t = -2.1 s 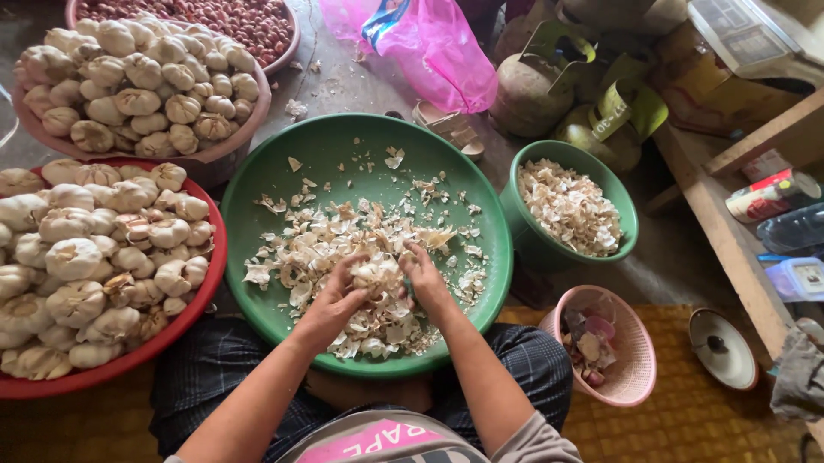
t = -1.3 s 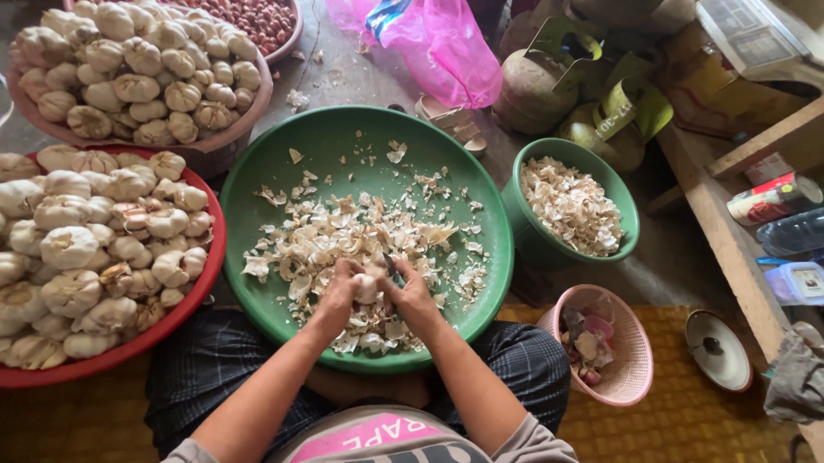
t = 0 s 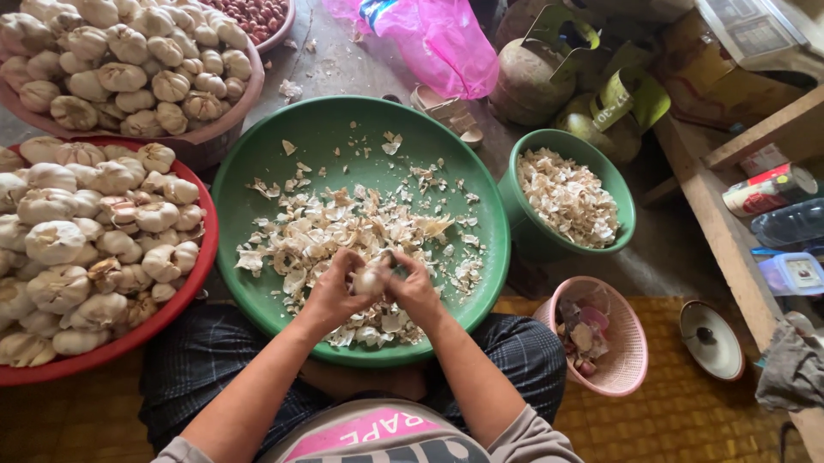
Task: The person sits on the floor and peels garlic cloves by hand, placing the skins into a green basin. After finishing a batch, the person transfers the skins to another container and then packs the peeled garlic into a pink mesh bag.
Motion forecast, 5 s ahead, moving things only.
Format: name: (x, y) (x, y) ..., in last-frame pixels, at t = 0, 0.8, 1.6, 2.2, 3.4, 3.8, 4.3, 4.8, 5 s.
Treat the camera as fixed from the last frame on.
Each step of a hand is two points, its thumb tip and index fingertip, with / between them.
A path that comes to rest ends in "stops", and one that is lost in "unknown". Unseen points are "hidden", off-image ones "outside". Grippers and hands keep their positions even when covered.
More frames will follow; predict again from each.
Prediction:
small knife with teal handle: (397, 269) (401, 259) (405, 274) (414, 293) (412, 266) (436, 261) (482, 275) (575, 344) (563, 430)
white garlic bulb: (368, 279) (368, 269) (364, 268) (367, 273) (345, 250) (138, 123) hidden hidden hidden
left hand: (379, 296)/(361, 265) (368, 276)/(366, 259) (343, 263)/(355, 257) (377, 294)/(365, 255) (353, 255)/(342, 240) (165, 131)/(105, 78) (354, 272)/(346, 228) (375, 284)/(368, 247) (390, 276)/(386, 239)
right hand: (377, 271)/(378, 270) (388, 271)/(385, 263) (382, 280)/(388, 255) (408, 270)/(393, 255) (401, 268)/(403, 265) (426, 267)/(428, 262) (475, 284)/(481, 250) (558, 342)/(569, 353) (563, 355)/(581, 333)

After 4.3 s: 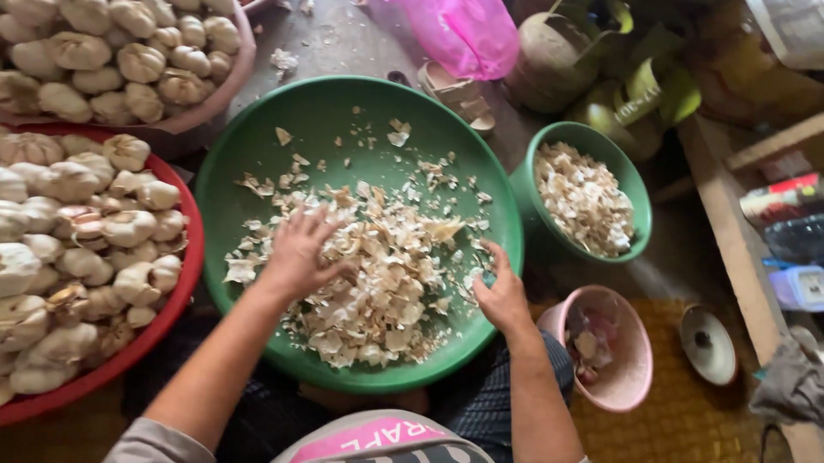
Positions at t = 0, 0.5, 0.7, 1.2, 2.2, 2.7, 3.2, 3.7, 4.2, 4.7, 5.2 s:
wide green plastic tray: (359, 231) (359, 231) (359, 231) (371, 236) (418, 111) (364, 65) (317, 54) (340, 49) (366, 57) (319, 46) (287, 59)
small teal bowl: hidden hidden hidden hidden (367, 240) (367, 240) (380, 234) (474, 192) stops
small knife with teal handle: (488, 274) (575, 342) (558, 427) hidden hidden hidden hidden hidden hidden hidden hidden
pile of garlic skins: (364, 274) (364, 274) (364, 274) (364, 274) (379, 133) (341, 90) (293, 72) (286, 50) (271, 48) (238, 36) (261, 66)
left hand: (352, 265)/(344, 217) (374, 279)/(367, 239) (391, 272)/(387, 232) (355, 256)/(347, 226) (293, 140)/(215, 105) (252, 141)/(211, 112) (204, 141)/(152, 110) (203, 138)/(139, 103) (217, 140)/(166, 104) (163, 121)/(96, 83) (175, 150)/(118, 114)
right hand: (478, 279)/(487, 244) (557, 338)/(567, 348) (563, 353)/(582, 331) (491, 270)/(488, 262) (521, 204)/(518, 194) (524, 199)/(523, 192) (409, 239)/(408, 239) (272, 260)/(251, 239) (209, 238)/(203, 195) (272, 262)/(252, 233) (500, 216)/(519, 198)

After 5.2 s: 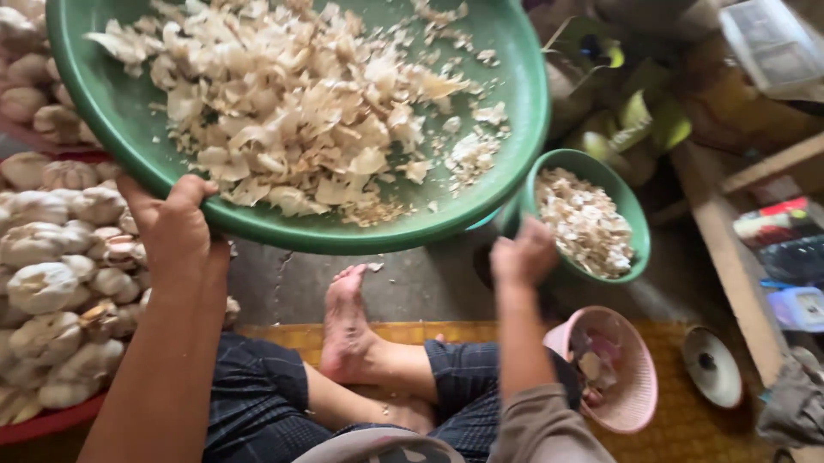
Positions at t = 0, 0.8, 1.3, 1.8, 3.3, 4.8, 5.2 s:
wide green plastic tray: (303, 96) (265, 80) (210, 62) (258, 127) (281, 91) (306, 77) (276, 75)
deep green plastic basin: (582, 217) (625, 199) (423, 271) (363, 327) (362, 313) stops
pile of garlic skins: (283, 105) (254, 113) (187, 94) (238, 168) (316, 171) (326, 227) (327, 244)
left hand: (199, 180)/(149, 148) (161, 184)/(94, 152) (98, 168)/(4, 131) (162, 264)/(104, 232) (221, 201)/(200, 186) (191, 209)/(184, 187) (186, 210)/(185, 185)
right hand: (502, 240)/(520, 222) (605, 262)/(604, 248) (452, 322)/(450, 317) (442, 308)/(429, 296) (351, 227)/(366, 190) (297, 232)/(298, 203) (334, 254)/(346, 211)

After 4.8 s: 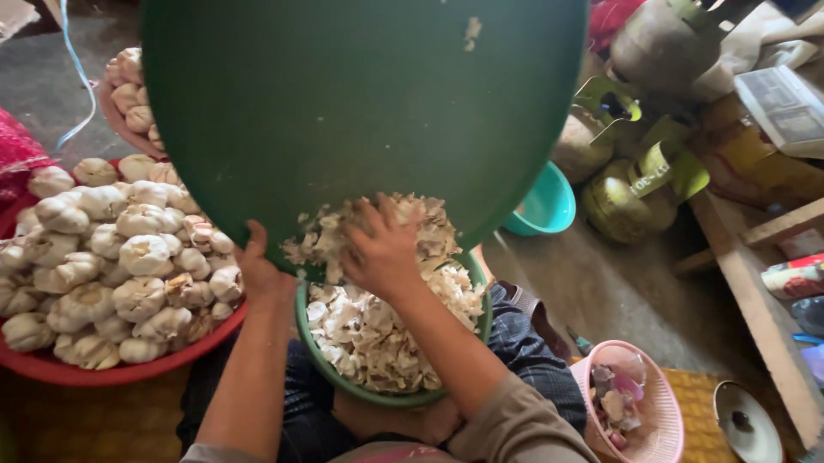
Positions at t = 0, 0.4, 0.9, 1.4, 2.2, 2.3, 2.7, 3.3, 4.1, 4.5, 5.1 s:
wide green plastic tray: (364, 116) (341, 113) (325, 113) (321, 108) (393, 95) (394, 96) (407, 111) (601, 265) (641, 307) stops
deep green plastic basin: (393, 328) (393, 328) (393, 328) (393, 328) (393, 328) (393, 328) (393, 328) (393, 328) (391, 296) (417, 276) (416, 293)
white garlic bulb: (266, 306) (266, 306) (266, 306) (266, 306) (266, 306) (266, 306) (266, 306) (266, 306) (266, 306) (266, 306) (296, 291)
pile of garlic skins: (373, 238) (372, 255) (415, 311) stops
left hand: (252, 221)/(248, 202) (250, 221)/(249, 200) (241, 210)/(247, 186) (214, 211)/(234, 182) (270, 186)/(283, 167) (270, 182)/(287, 160) (256, 183)/(292, 153) (400, 329)/(397, 279) (401, 319)/(393, 283) (370, 269)/(378, 245) (285, 293)/(278, 281)
right hand: (339, 249)/(343, 223) (369, 274)/(383, 235) (389, 319)/(380, 288) (438, 292)/(439, 280) (507, 212)/(490, 197) (508, 211)/(493, 196) (512, 238)/(510, 223) (610, 353)/(605, 343) (463, 320)/(470, 311) (481, 328)/(490, 313) (481, 335)/(488, 323)

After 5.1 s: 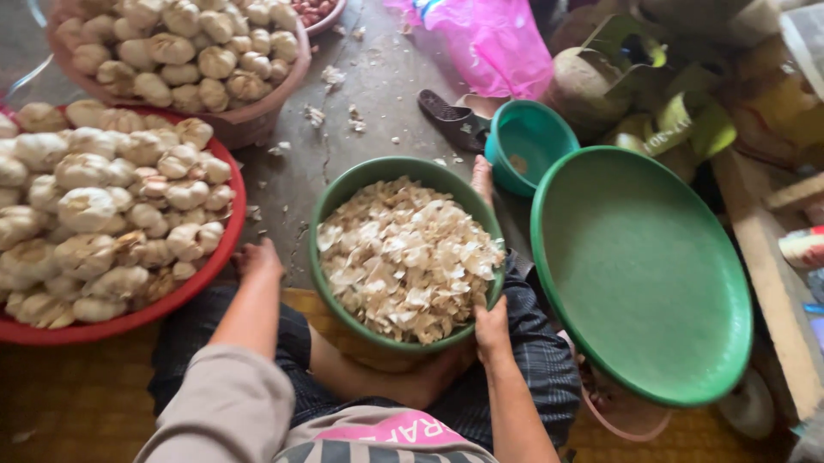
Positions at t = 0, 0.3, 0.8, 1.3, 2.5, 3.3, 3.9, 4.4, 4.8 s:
deep green plastic basin: (407, 253) (392, 261) (376, 264) stops
white garlic bulb: (273, 250) (288, 243) (389, 263) (377, 256) (379, 249) (391, 258) (387, 263) (392, 257) (384, 254)
left hand: (274, 251)/(267, 239) (283, 220)/(289, 228) (377, 253)/(392, 247) (362, 240)/(368, 233) (365, 248)/(377, 231) (387, 264)/(385, 238) (388, 273)/(389, 246) (394, 275)/(391, 241) (381, 267)/(376, 239)
right hand: (475, 297)/(483, 285) (461, 294)/(469, 282) (385, 290)/(397, 252) (391, 255)/(388, 238) (400, 246)/(402, 239) (405, 243)/(401, 240) (408, 242)/(401, 245) (409, 240)/(406, 241) (401, 239)/(396, 247)

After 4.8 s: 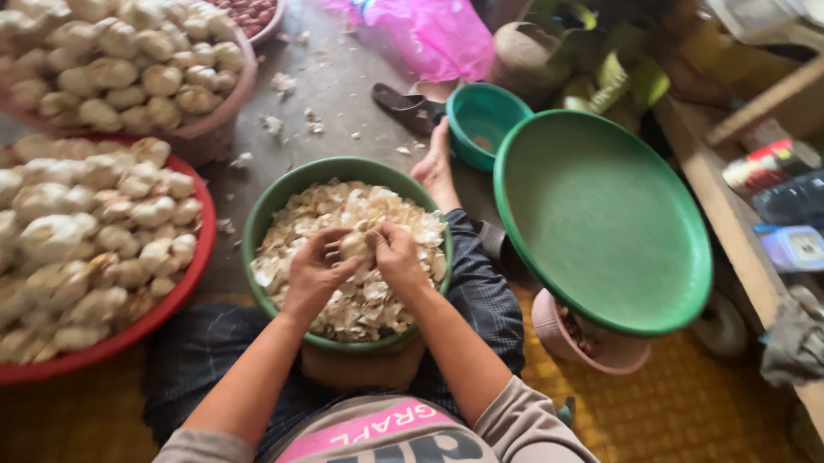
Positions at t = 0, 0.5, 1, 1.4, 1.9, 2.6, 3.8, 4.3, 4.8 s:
deep green plastic basin: (348, 253) (348, 253) (348, 253) (356, 254) (363, 238) (638, 175) (628, 209) stops
white garlic bulb: (357, 247) (358, 245) (285, 230) hidden hidden hidden hidden hidden hidden
left hand: (356, 260)/(347, 234) (343, 245)/(354, 239) (290, 224)/(290, 210) (96, 198)/(32, 157) (361, 256)/(354, 214) (361, 250)/(351, 210) (343, 278)/(339, 257) (356, 280)/(348, 251) (356, 280)/(348, 257)
right hand: (371, 230)/(368, 239) (373, 240)/(371, 236) (389, 236)/(390, 212) (447, 247)/(462, 227) (449, 255)/(448, 245) (670, 230)/(673, 230) (454, 192)/(451, 184) (411, 148)/(412, 115) (422, 86)/(434, 59)

